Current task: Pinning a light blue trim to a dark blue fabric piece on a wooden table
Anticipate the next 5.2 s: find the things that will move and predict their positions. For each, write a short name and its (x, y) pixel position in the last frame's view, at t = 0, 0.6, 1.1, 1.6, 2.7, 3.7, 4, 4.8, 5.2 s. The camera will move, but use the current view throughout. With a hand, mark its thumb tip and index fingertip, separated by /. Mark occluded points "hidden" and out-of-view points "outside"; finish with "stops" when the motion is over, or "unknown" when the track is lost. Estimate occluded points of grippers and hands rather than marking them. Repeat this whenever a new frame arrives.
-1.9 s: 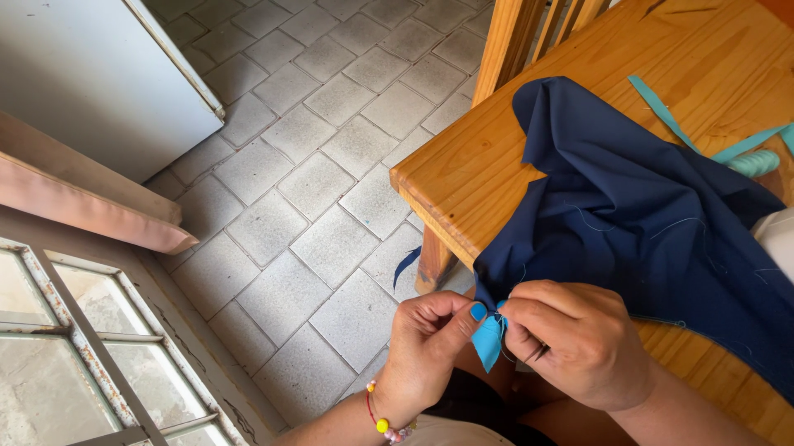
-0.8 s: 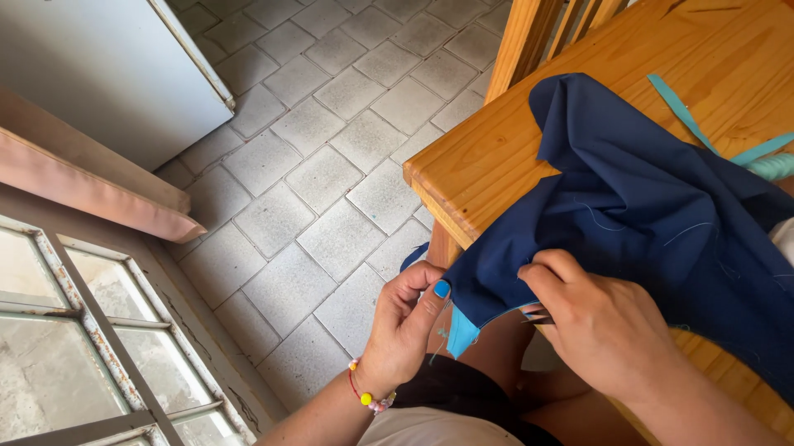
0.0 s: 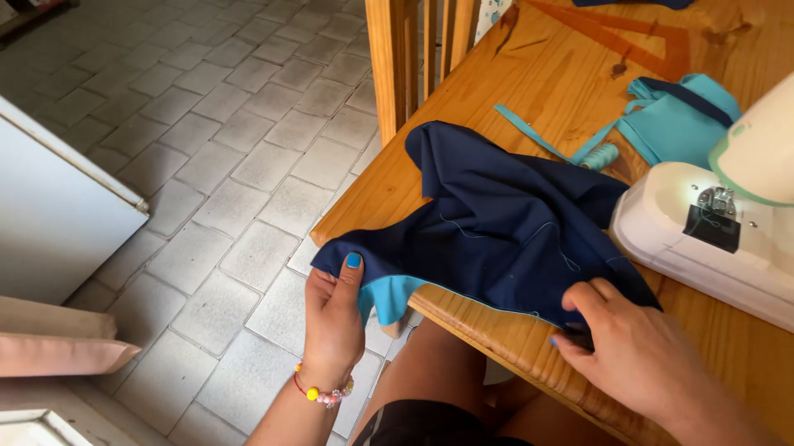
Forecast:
dark blue fabric piece with light blue trim: (496, 235) (539, 234) (507, 237) (526, 234) (515, 237) (497, 249) (495, 249) (502, 239) (496, 238)
small black thread snips: (574, 334) hidden hidden hidden (655, 260) hidden hidden (698, 364) (684, 375)
left hand: (358, 253)/(373, 273) (352, 174)/(374, 131) (379, 228)/(383, 174) (491, 261)/(541, 217) (444, 202)/(435, 221) (529, 340)/(512, 331) (528, 319)/(505, 311) (389, 255)/(404, 246) (386, 235)/(393, 235)
right hand: (558, 341)/(574, 310) outside/(778, 282) (636, 251)/(658, 227) (592, 267)/(572, 232) (649, 240)/(628, 241) (552, 327)/(563, 324) (639, 317)/(631, 304) (693, 312)/(703, 324) (677, 321)/(692, 335)

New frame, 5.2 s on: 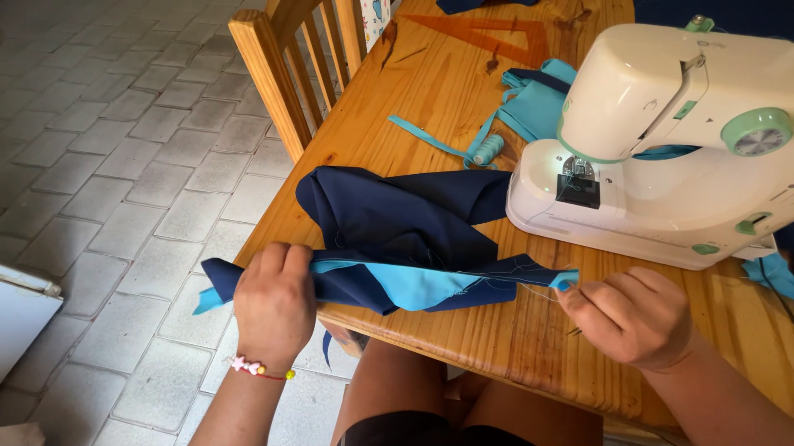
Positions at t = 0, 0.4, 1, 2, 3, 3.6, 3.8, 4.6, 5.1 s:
dark blue fabric piece with light blue trim: (397, 245) (371, 243) (393, 247) (382, 253) (389, 256) (388, 254) (391, 250) (386, 254) (389, 258)
small black thread snips: (576, 331) (592, 264) hidden (608, 248) (604, 284) hidden hidden (567, 288) (551, 280)
left hand: (296, 265)/(304, 264) (451, 285)/(469, 234) (488, 272)/(509, 269) (540, 283)/(539, 269) (523, 291)/(507, 301) (522, 351)/(499, 357) (521, 369)/(493, 369) (503, 295)/(502, 295) (498, 283)/(498, 289)
right hand: (561, 284)/(575, 293) (547, 261)/(546, 259) (732, 256)/(738, 217) (568, 248)/(571, 245) (569, 273)/(566, 287) (517, 364)/(562, 364) (533, 382)/(562, 389) (519, 294)/(512, 294) (511, 277)/(508, 289)

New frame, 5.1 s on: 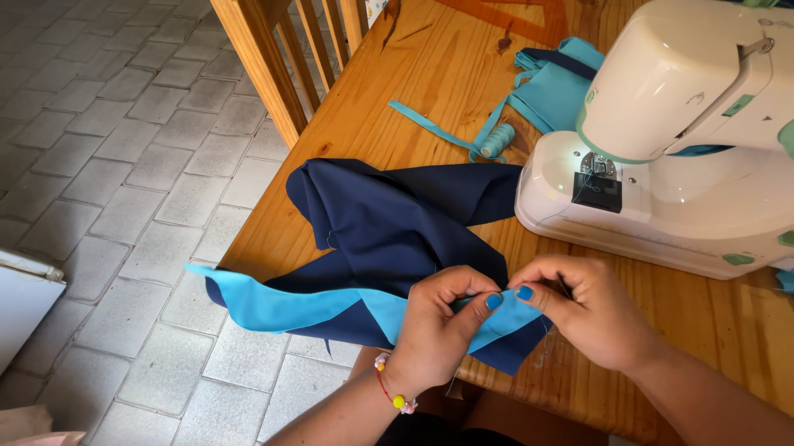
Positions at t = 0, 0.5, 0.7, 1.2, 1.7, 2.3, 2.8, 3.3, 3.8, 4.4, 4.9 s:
dark blue fabric piece with light blue trim: (382, 260) (378, 252) (380, 253) (378, 253) (377, 253) (378, 252) (376, 244) stops
small black thread snips: (561, 287) (528, 285) (526, 274) (516, 276) (515, 275) (525, 278) (521, 278) stops
left hand: (502, 292)/(502, 299) (489, 272)/(496, 272) (481, 267)/(492, 267) (479, 267)/(491, 267) (482, 269)/(492, 270) (491, 279)/(494, 277) (480, 273)/(488, 272) (484, 267)/(493, 266) stops
right hand: (517, 284)/(512, 295) (528, 299)/(520, 296) (506, 280)/(505, 279) (496, 278)/(506, 286) (497, 279)/(508, 286) (495, 275)/(511, 296) (503, 304)/(507, 311) (502, 278)/(508, 284) stops

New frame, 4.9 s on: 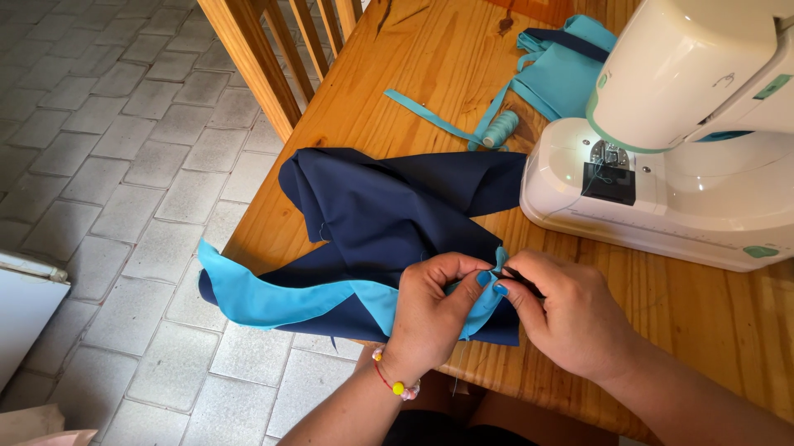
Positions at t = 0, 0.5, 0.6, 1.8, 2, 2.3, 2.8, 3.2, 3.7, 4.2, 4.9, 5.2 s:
small black thread snips: (522, 281) (524, 281) (524, 282) (534, 281) (551, 281) (587, 262) (597, 252) (602, 248) (589, 259) (601, 276) (522, 286) (517, 288)
left hand: (490, 273)/(498, 275) (489, 272)/(497, 273) (489, 272)/(497, 273) (488, 273)/(496, 278) (494, 280)/(502, 275) (443, 278)/(452, 275) (403, 258)/(409, 271) (405, 249)/(408, 267) (504, 261)/(508, 259) (477, 286)/(514, 276) (492, 290)/(496, 286) (497, 292)/(498, 290)
right hand: (505, 281)/(515, 286) (507, 283)/(518, 288) (507, 283)/(518, 287) (510, 280)/(516, 275) (506, 280)/(499, 255) (545, 256)/(543, 251) (552, 260)/(552, 259) (557, 256)/(559, 253) (545, 262)/(535, 259) (541, 270)/(550, 264) (526, 289)/(519, 281) (515, 294)/(516, 282)

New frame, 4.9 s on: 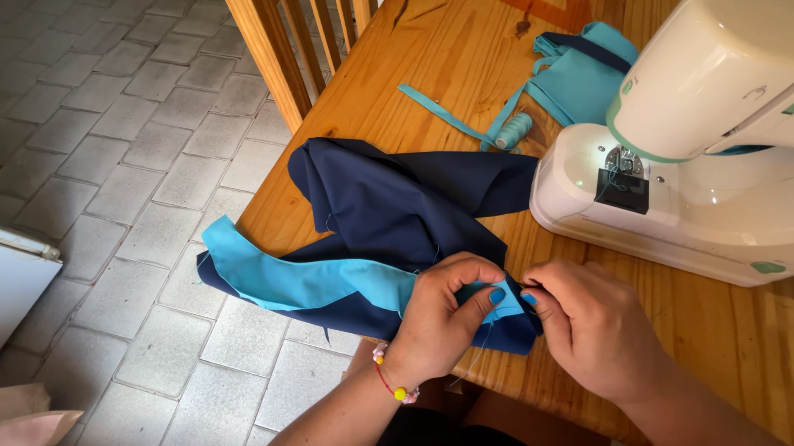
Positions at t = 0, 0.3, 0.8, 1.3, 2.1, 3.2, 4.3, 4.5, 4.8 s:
small black thread snips: (531, 287) (526, 288) (558, 304) (586, 300) (541, 308) (571, 314) (570, 309) (562, 318) (567, 300)
left hand: (501, 289)/(505, 285) (506, 291)/(507, 290) (508, 291)/(512, 301) (509, 291)/(515, 299) (512, 294)/(515, 304) (505, 292)/(515, 295) (510, 295)/(512, 293) (510, 295)/(510, 292) (500, 294)/(504, 292)
right hand: (536, 290)/(528, 282) (524, 294)/(525, 282) (528, 285)/(515, 288) (526, 299)/(520, 276) (535, 286)/(538, 288) (515, 304)/(523, 287) (525, 298)/(523, 293) (540, 319)/(519, 310) (544, 309)/(531, 270)

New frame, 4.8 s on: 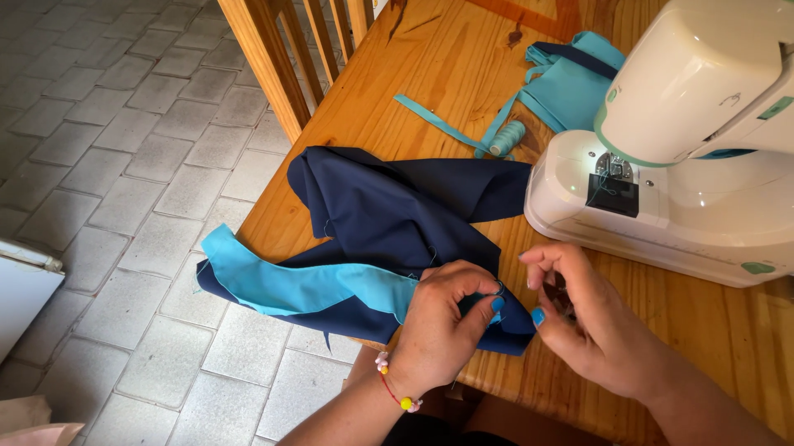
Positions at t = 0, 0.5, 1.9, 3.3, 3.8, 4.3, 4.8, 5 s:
small black thread snips: (562, 304) hidden (525, 299) (547, 307) (553, 295) (552, 291) (564, 282) (567, 279)
left hand: (496, 299)/(500, 296) (496, 303)/(501, 302) (499, 299)/(499, 304) (502, 303)/(506, 308) (506, 301)/(510, 309) (511, 298)/(516, 304) (520, 310)/(525, 319) (513, 309)/(521, 312)
right hand: (540, 313)/(526, 274) (515, 296)/(512, 295) (519, 305)/(516, 296) (536, 297)/(516, 295) (530, 283)/(527, 296) (523, 281)/(535, 292) (574, 271)/(568, 263) (572, 271)/(546, 253)

